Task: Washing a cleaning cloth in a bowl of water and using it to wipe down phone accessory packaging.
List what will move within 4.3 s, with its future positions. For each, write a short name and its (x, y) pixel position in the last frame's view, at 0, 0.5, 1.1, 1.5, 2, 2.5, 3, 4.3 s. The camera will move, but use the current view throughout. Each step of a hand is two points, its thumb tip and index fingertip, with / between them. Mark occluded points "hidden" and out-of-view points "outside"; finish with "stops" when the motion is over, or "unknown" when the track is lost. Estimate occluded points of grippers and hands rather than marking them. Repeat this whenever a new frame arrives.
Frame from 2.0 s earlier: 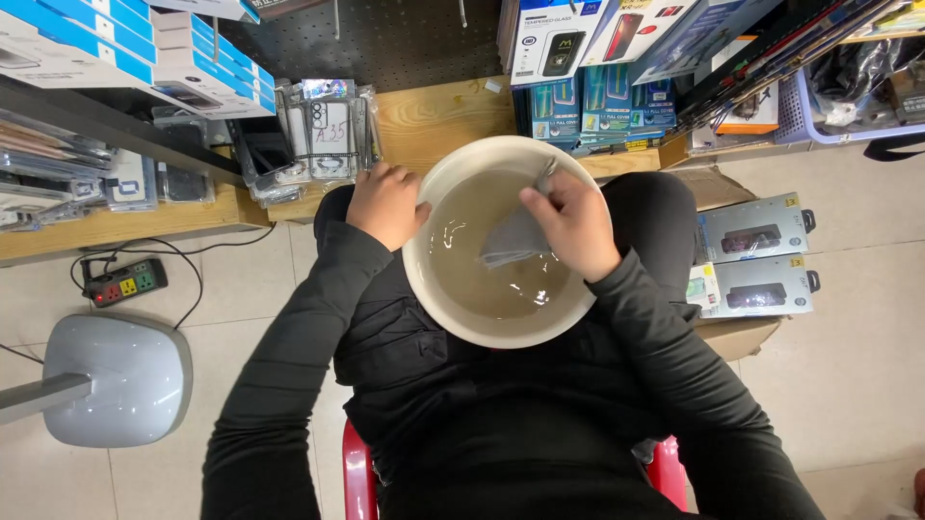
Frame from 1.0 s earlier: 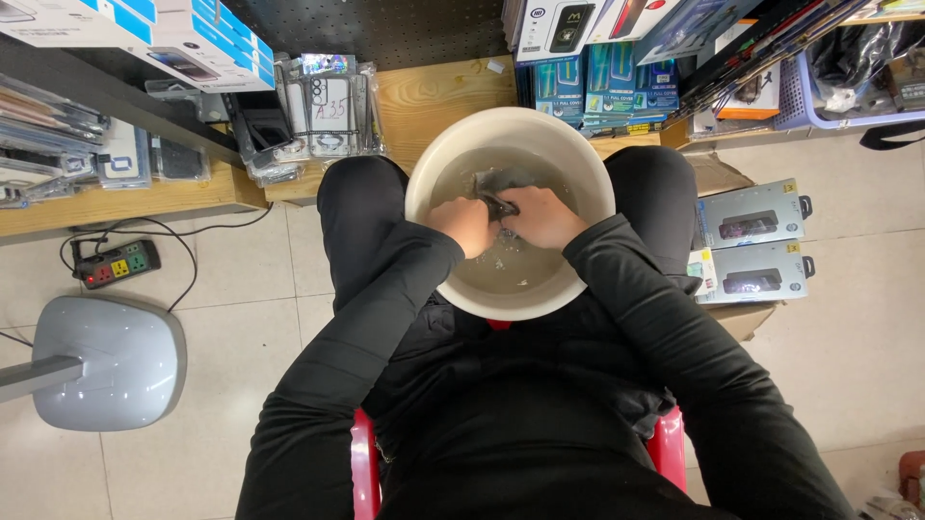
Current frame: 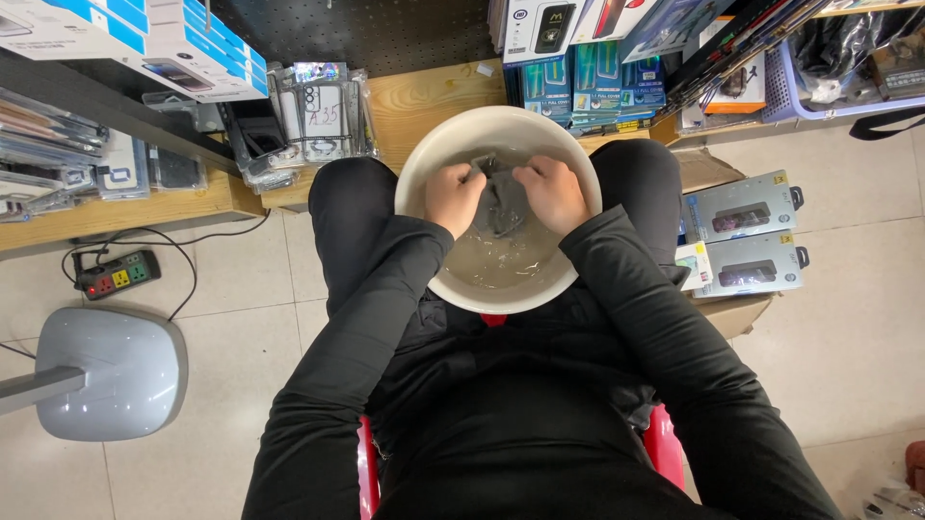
grey cleaning cloth: (500, 201) (488, 215) (498, 209) (498, 200) (498, 220) (495, 218) (496, 212) (487, 221)
left hand: (476, 178)/(467, 194) (478, 160)/(493, 171) (471, 200)/(457, 189) (476, 159)/(475, 178) (497, 155)/(507, 175) (477, 174)/(468, 179) (478, 172)/(466, 177) (475, 153)/(490, 173)
right hand: (529, 164)/(529, 186) (492, 159)/(484, 184) (528, 189)/(538, 181) (513, 153)/(510, 174) (506, 150)/(495, 163) (498, 172)/(507, 190) (508, 167)/(510, 184) (492, 175)/(484, 198)

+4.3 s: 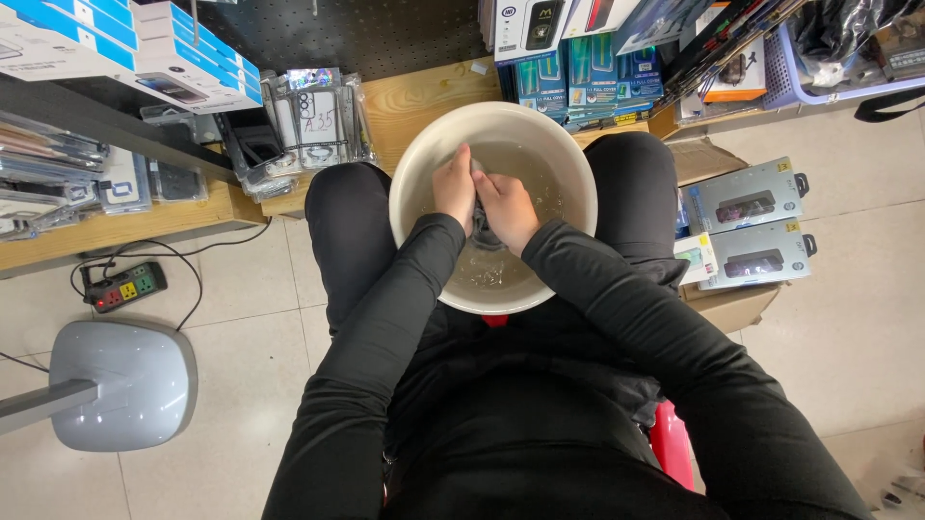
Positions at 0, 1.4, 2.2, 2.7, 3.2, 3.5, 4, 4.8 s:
grey cleaning cloth: (481, 220) (493, 207) (495, 200) (482, 194) (478, 186) (477, 182) (491, 213) (488, 200)
left hand: (465, 152)/(482, 171) (488, 162)/(501, 169) (480, 158)/(479, 174) (456, 191)/(445, 191) (462, 142)/(474, 152) (465, 147)/(484, 157) (480, 168)/(498, 186) (472, 179)/(465, 169)
right hand: (484, 173)/(477, 196) (499, 144)/(492, 155) (496, 144)/(499, 162) (508, 183)/(527, 159) (483, 166)/(477, 189) (477, 166)/(470, 188) (500, 146)/(492, 166) (501, 154)/(505, 163)

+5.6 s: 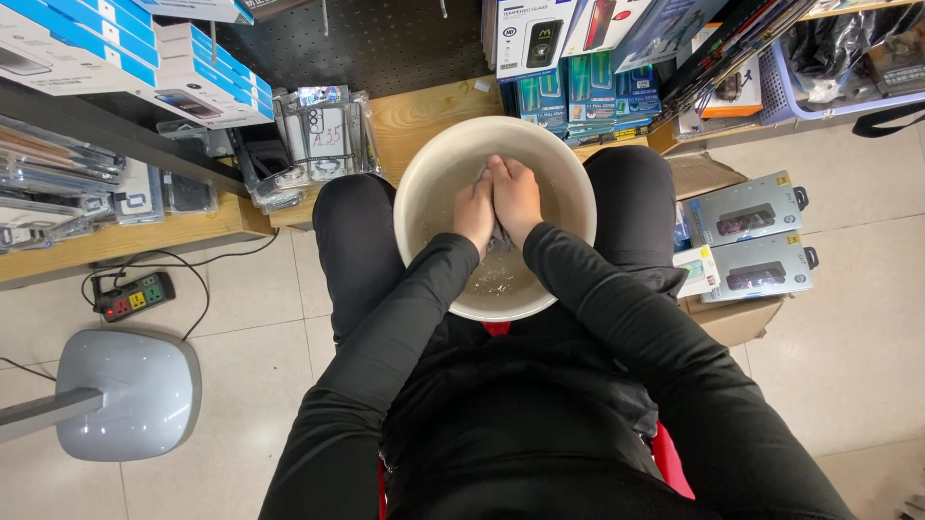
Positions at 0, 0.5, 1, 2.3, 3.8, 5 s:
grey cleaning cloth: (496, 225) (508, 205) (489, 207) (487, 216) (488, 204) (493, 200)
left hand: (494, 171)/(505, 178) (490, 182)/(470, 189) (458, 161)/(469, 183) (455, 200)/(451, 193) (463, 211)/(452, 205) (472, 167)/(483, 198)
right hand: (497, 158)/(487, 176) (514, 152)/(524, 158) (473, 166)/(475, 160) (503, 188)/(512, 188) (514, 199)/(514, 183) (508, 142)/(507, 159)

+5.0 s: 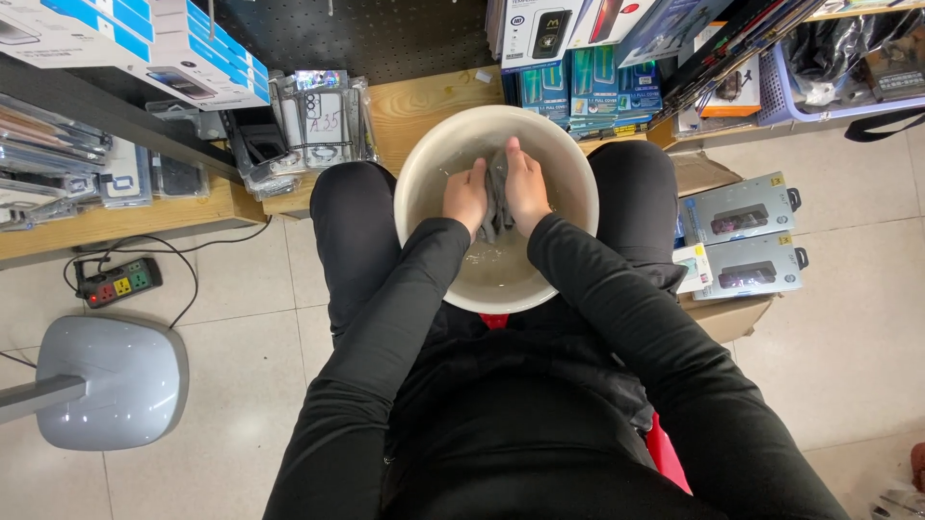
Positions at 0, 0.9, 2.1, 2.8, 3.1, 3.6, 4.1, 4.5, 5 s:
grey cleaning cloth: (496, 195) (484, 217) (481, 191) (488, 214) (492, 208) (496, 181) (490, 205) (503, 207) (516, 170)
left hand: (475, 161)/(485, 193) (473, 156)/(486, 177) (470, 146)/(483, 160) (476, 186)/(461, 182) (472, 194)/(448, 169) (463, 166)/(462, 162) (479, 202)/(481, 182) (491, 211)/(485, 152) (523, 182)/(532, 158)
right hand: (513, 137)/(511, 154) (482, 176)/(480, 195) (489, 173)/(485, 190) (510, 199)/(520, 181) (513, 180)/(524, 188) (510, 138)/(515, 148) (497, 214)/(499, 210) (514, 180)/(514, 179) (523, 135)/(541, 179)

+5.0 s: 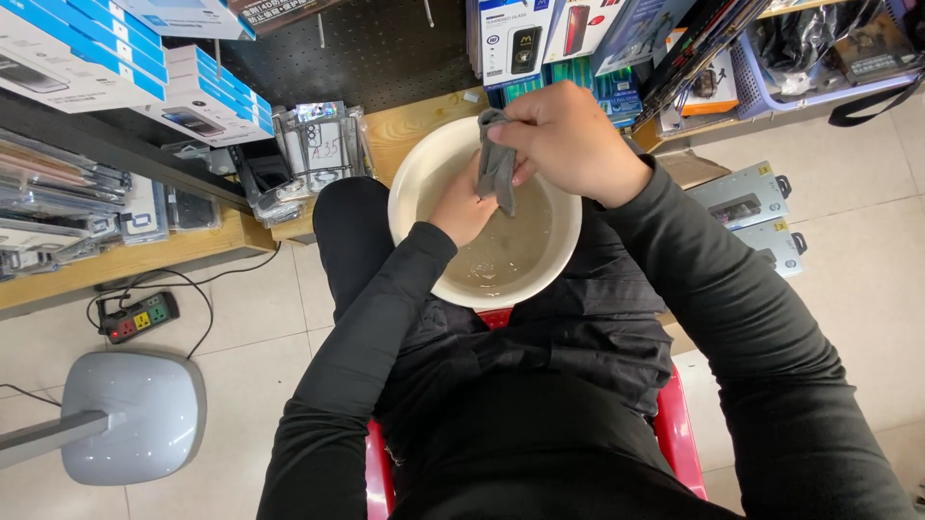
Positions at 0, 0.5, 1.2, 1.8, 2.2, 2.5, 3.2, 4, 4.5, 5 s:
grey cleaning cloth: (496, 163) (492, 176) (481, 187) (522, 233) (480, 201) (479, 196) (469, 202) hidden hidden (462, 188)
left hand: (505, 177)/(512, 155) (466, 156)/(476, 136) (465, 173)/(478, 157) (500, 202)/(512, 172) (470, 201)/(460, 189) (464, 200)/(462, 205) (482, 223)/(475, 223) (467, 185)/(465, 185) (454, 202)/(453, 214) (486, 206)/(473, 196)
right hand: (495, 127)/(514, 164) (528, 208)/(528, 209) (466, 216)/(466, 187) (487, 247)/(482, 232) (489, 207)/(497, 206) (490, 189)/(500, 200) (487, 203)/(478, 191) (467, 233)/(495, 222) (468, 191)/(484, 197) (470, 154)/(479, 166)

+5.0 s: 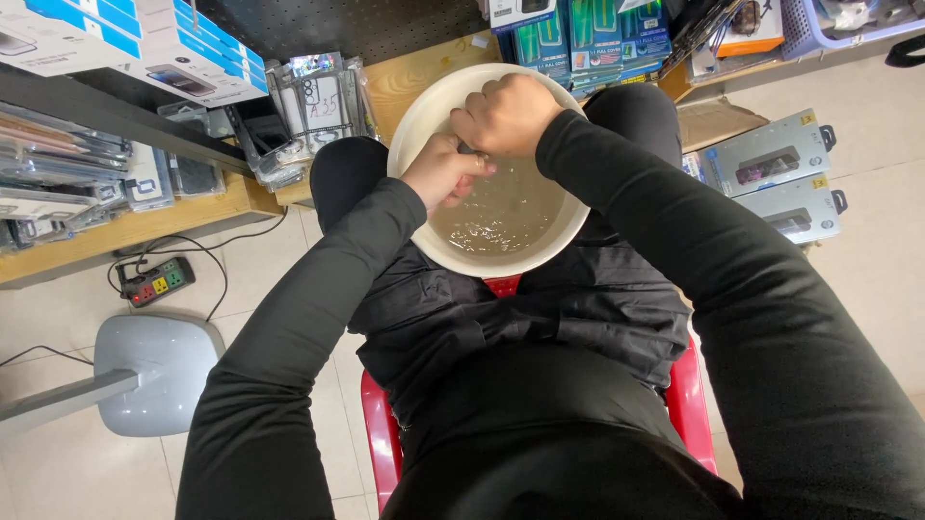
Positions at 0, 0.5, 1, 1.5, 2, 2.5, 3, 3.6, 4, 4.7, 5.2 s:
grey cleaning cloth: (467, 149) (485, 166) (474, 151) (463, 135) (459, 141) (455, 127) (452, 86) (478, 128) (475, 106) (535, 45) outside
left hand: (492, 169)/(479, 157) (479, 191)/(482, 125) (478, 164)/(483, 157) (459, 150)/(454, 155) (464, 112)/(463, 154) (474, 106)/(447, 148) (474, 68)/(457, 117) (457, 131)/(463, 123) (448, 138)/(450, 85) (442, 130)/(430, 100) (425, 131)/(414, 126)
right hand: (475, 108)/(486, 123) (491, 188)/(515, 186) (485, 220)/(513, 199) (481, 115)/(487, 120) (456, 108)/(476, 116) (457, 98)/(497, 128) (462, 71)/(488, 85) (497, 112)/(512, 127) (511, 6)/(563, 55) (549, 32)/outside outside

